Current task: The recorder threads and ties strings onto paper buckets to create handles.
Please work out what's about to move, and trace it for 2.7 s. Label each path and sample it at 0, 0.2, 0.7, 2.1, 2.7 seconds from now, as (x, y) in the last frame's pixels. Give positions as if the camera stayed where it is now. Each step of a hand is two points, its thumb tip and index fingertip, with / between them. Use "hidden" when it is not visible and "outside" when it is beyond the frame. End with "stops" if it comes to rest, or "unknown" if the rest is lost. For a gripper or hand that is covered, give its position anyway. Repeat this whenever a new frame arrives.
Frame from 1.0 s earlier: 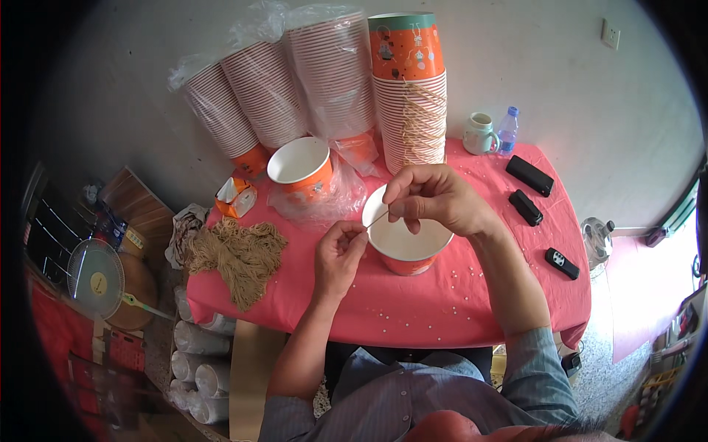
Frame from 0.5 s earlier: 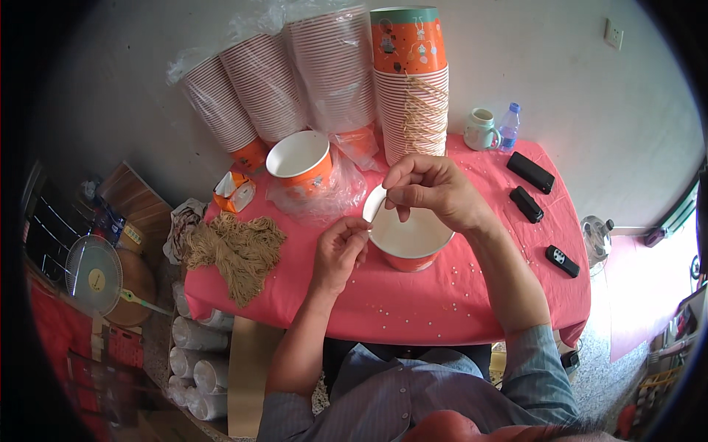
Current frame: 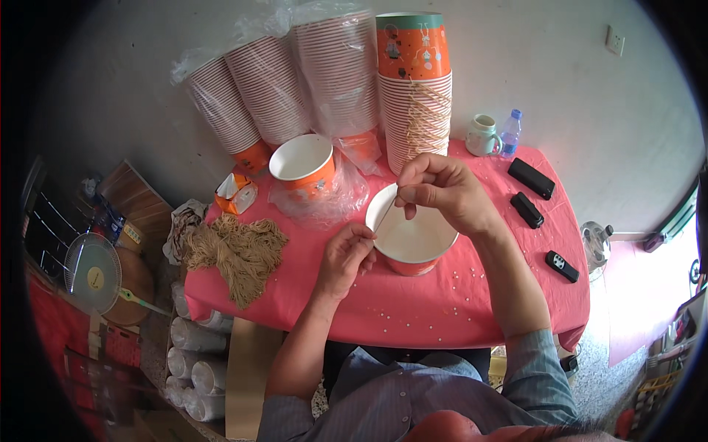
orange paper bucket with green band: (412, 232) (412, 232) (412, 232) (437, 253) (460, 172)
tan handle string: (385, 215) (391, 238) (379, 238) (420, 205) hidden
left hand: (370, 242)/(372, 238) (377, 249)/(376, 241) (379, 246)/(379, 231) (380, 212)/(387, 215) (333, 284)/(333, 275)
right hand: (407, 193)/(403, 185) (415, 225)/(402, 215) (457, 265)/(451, 257) (465, 254)/(475, 238) (511, 141)/(507, 158)

